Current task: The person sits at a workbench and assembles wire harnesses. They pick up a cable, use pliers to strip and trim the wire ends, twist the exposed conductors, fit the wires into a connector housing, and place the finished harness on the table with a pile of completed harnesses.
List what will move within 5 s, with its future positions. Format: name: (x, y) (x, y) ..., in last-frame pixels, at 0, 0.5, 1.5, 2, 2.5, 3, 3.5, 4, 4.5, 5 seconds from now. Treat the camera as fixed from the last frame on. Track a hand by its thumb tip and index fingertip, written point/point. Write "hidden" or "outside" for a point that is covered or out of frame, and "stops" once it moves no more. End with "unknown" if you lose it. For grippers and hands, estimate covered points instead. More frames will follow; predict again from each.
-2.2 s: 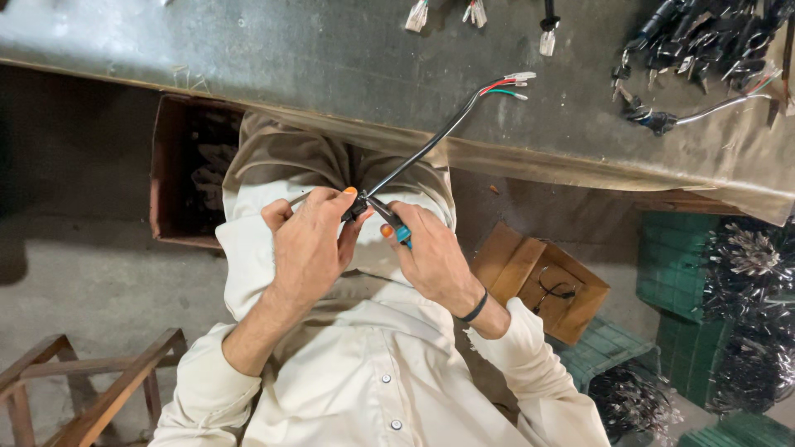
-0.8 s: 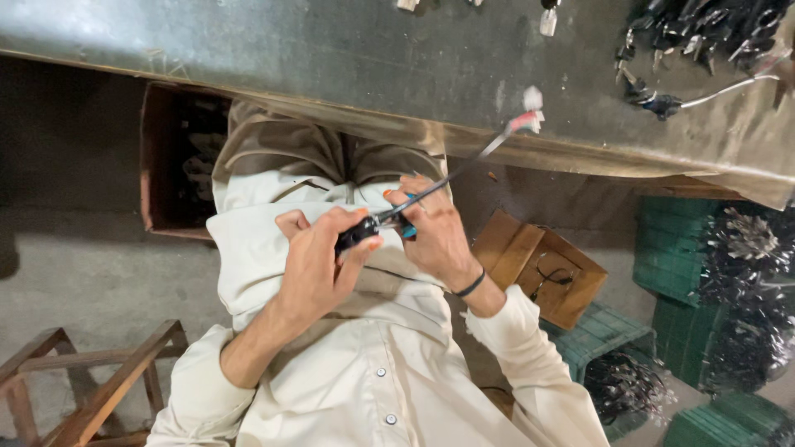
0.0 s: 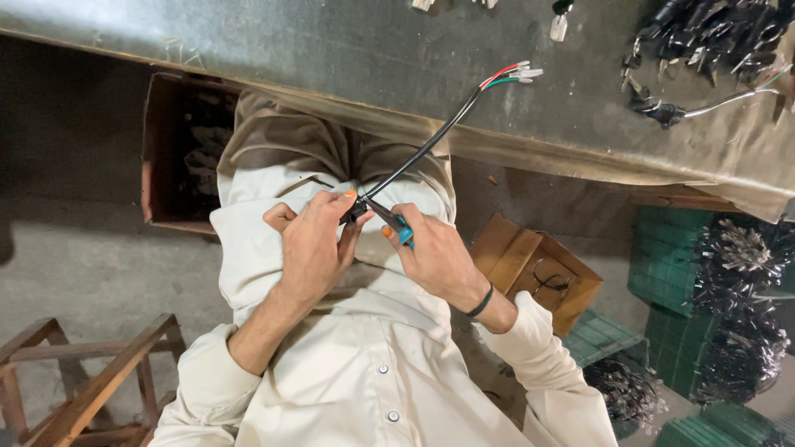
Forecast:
blue-handled pliers: (396, 225) (400, 231) (467, 180) (523, 27) (525, 41) stops
ignition switch wire harness: (429, 147) (439, 160) (477, 95) hidden hidden hidden hidden hidden hidden hidden
ignition switch wire harness: hidden hidden hidden hidden (412, 79) (317, 132) (365, 169) (485, 240) (517, 239) (504, 294)
left hand: (366, 216)/(354, 194) (372, 231)/(357, 205) (450, 158)/(435, 114) outside (388, 184)/(384, 165) (331, 146)/(340, 123) (356, 159)/(381, 137) (379, 203)/(374, 168) (371, 239)/(380, 228) (378, 252)/(369, 229)
right hand: (391, 236)/(395, 214) (389, 228)/(386, 201) (444, 172)/(461, 138) (480, 57)/(528, 2) (409, 152)/(444, 128) (410, 211)/(400, 192) (416, 247)/(440, 264) (414, 248)/(431, 219) (416, 242)/(408, 229) (417, 266)/(406, 250)

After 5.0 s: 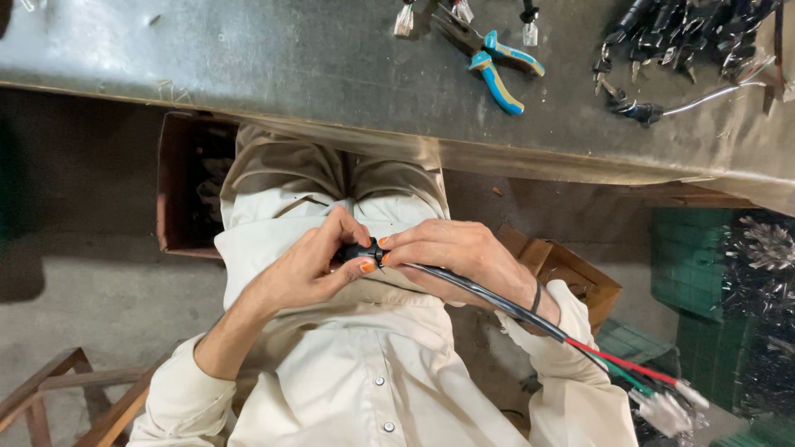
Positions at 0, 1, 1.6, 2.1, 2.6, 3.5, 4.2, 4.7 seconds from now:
blue-handled pliers: (488, 56) (488, 56) (488, 56) (488, 100) (376, 212) (385, 227) (400, 228) (382, 229)
ignition switch wire harness: (491, 298) (494, 148) (456, 187) (396, 111) (398, 140) (398, 137) (442, 205) (396, 134)
left hand: (369, 264)/(360, 243) (390, 208)/(390, 178) (389, 226)/(395, 180) (352, 200)/(327, 166) (343, 217)/(333, 196) (352, 212)/(338, 197) (371, 273)/(355, 248) (351, 221)/(333, 205)
right hand: (402, 274)/(389, 259) (408, 217)/(395, 204) (399, 207)/(397, 202) (492, 128)/(505, 118) (390, 235)/(386, 207) (382, 236)/(385, 217) (381, 219)/(392, 211) (383, 245)/(381, 221)

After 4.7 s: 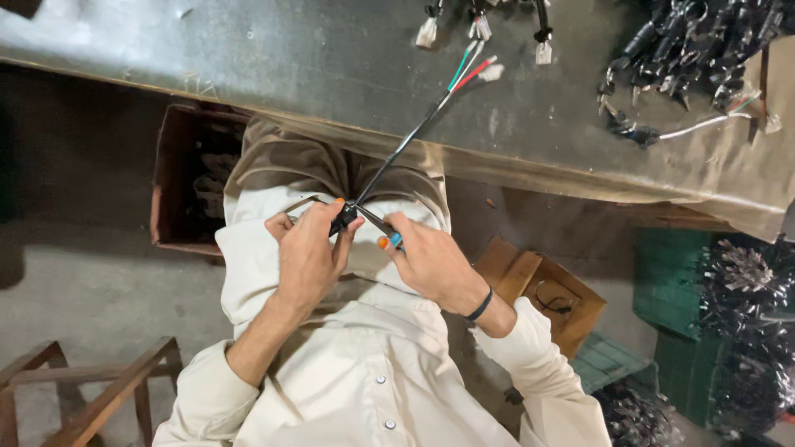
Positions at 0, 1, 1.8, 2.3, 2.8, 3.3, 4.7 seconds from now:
blue-handled pliers: (389, 232) (549, 60) stops
ignition switch wire harness: hidden hidden (352, 152) (336, 159) (438, 205) (468, 211) (497, 169)
right hand: (388, 248)/(387, 224) (498, 92)/(530, 61) (444, 221)/(435, 191) (391, 258)/(411, 269) (504, 272)/(532, 262) (408, 233)/(417, 226) (414, 220)/(410, 208)

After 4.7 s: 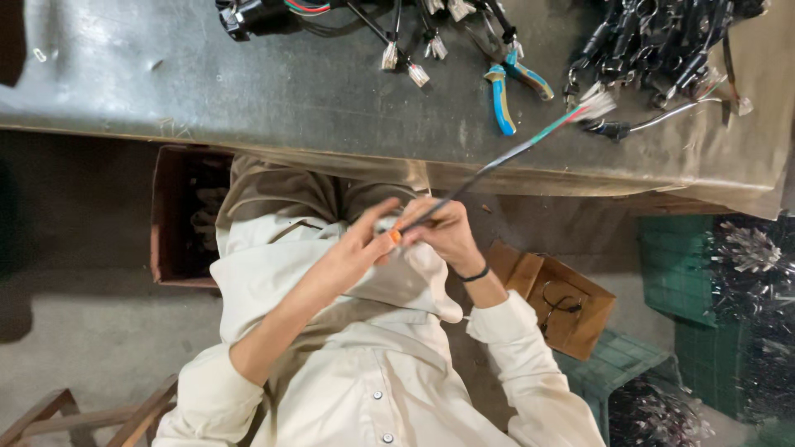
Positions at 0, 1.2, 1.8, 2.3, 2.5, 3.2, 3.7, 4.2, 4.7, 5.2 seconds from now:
blue-handled pliers: (506, 72) (372, 231) (384, 224) (384, 238) (382, 242) (400, 241) (386, 239) (441, 163) (500, 80) (506, 85)
ignition switch wire harness: (475, 178) (417, 173) (419, 177) (399, 163) (399, 157) (451, 206) (402, 158) hidden hidden hidden
left hand: (391, 243)/(399, 210) (340, 227)/(334, 206) (352, 238)/(340, 216) (352, 230)/(336, 205) (349, 227)/(336, 204) (372, 275)/(360, 248) (360, 235)/(342, 213) (506, 48)/outside (288, 13)/outside (396, 237)/(386, 231)
right hand: (398, 235)/(394, 223) (381, 255)/(379, 227) (385, 228)/(374, 207) (385, 248)/(378, 222) (378, 252)/(379, 232) (384, 234)/(391, 223) (381, 251)/(385, 229) (465, 107)/(504, 56) (470, 101)/(507, 55) (419, 185)/(442, 165)

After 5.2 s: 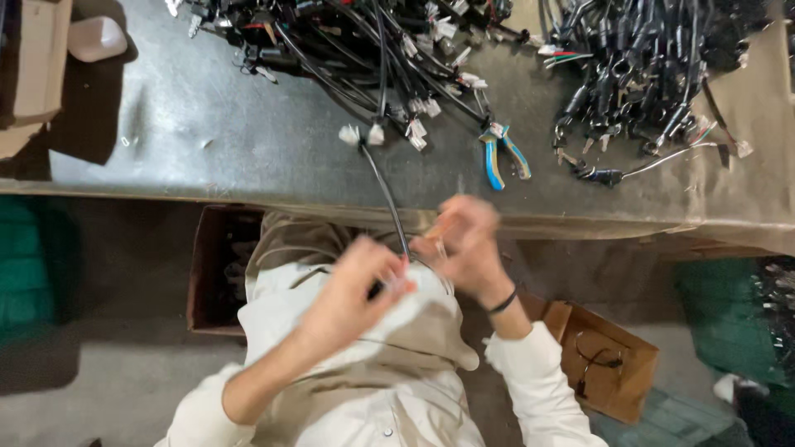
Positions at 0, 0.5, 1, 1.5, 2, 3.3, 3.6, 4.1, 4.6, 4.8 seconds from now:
blue-handled pliers: (496, 142) (496, 142) (496, 142) (496, 142) (496, 142) (496, 142) (496, 142) (436, 279) (390, 272) (387, 282)
ignition switch wire harness: (393, 209) (354, 236) (327, 231) (451, 269) (446, 289) (453, 239) (461, 248) (401, 191) (412, 213) (389, 211)
left hand: (402, 280)/(393, 274) (319, 233)/(325, 214) (368, 276)/(385, 266) (364, 263)/(354, 235) (364, 314)/(374, 307) (390, 281)/(388, 235) (386, 298)/(391, 254) (357, 266)/(346, 240) (359, 289)/(351, 272) (357, 281)/(342, 262)
right hand: (425, 233)/(443, 214) (427, 277)/(418, 259) (398, 309)/(412, 306) (441, 305)/(463, 285) (392, 297)/(393, 287) (395, 263)/(391, 258) (408, 269)/(414, 256) (440, 300)/(432, 279) (387, 263)/(381, 245) (385, 289)/(378, 261)

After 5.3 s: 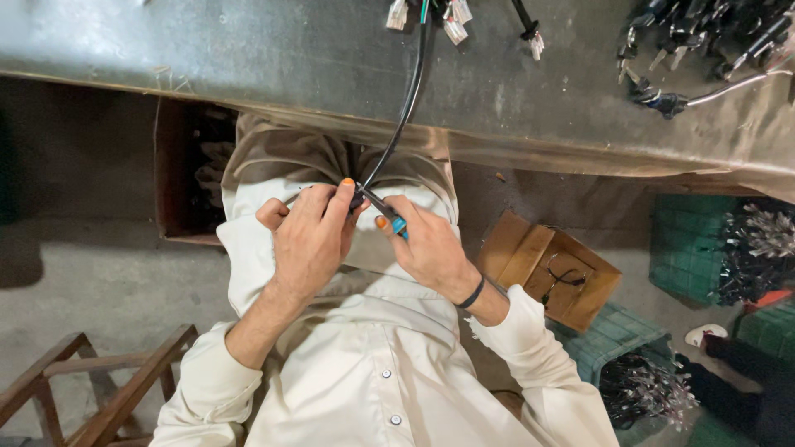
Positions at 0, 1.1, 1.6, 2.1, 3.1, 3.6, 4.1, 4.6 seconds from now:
blue-handled pliers: (393, 219) (485, 156) (521, 59) stops
ignition switch wire harness: (401, 124) (507, 74) hidden hidden hidden hidden hidden hidden
ignition switch wire harness: hidden hidden hidden (259, 121) (425, 171) (448, 164) (500, 238) (477, 269)
left hand: (359, 204)/(348, 181) (485, 149)/(493, 59) outside (250, 128)/(284, 138) (330, 160)/(305, 115) (349, 235)/(365, 224) (360, 240)/(354, 219) (365, 246)/(362, 228)
right hand: (380, 225)/(385, 201) (448, 154)/(463, 121) (470, 84)/(520, 42) (335, 244)/(353, 248) (594, 234)/(556, 186) (394, 201)/(382, 201) (396, 251)/(389, 233) (398, 256)/(385, 243)

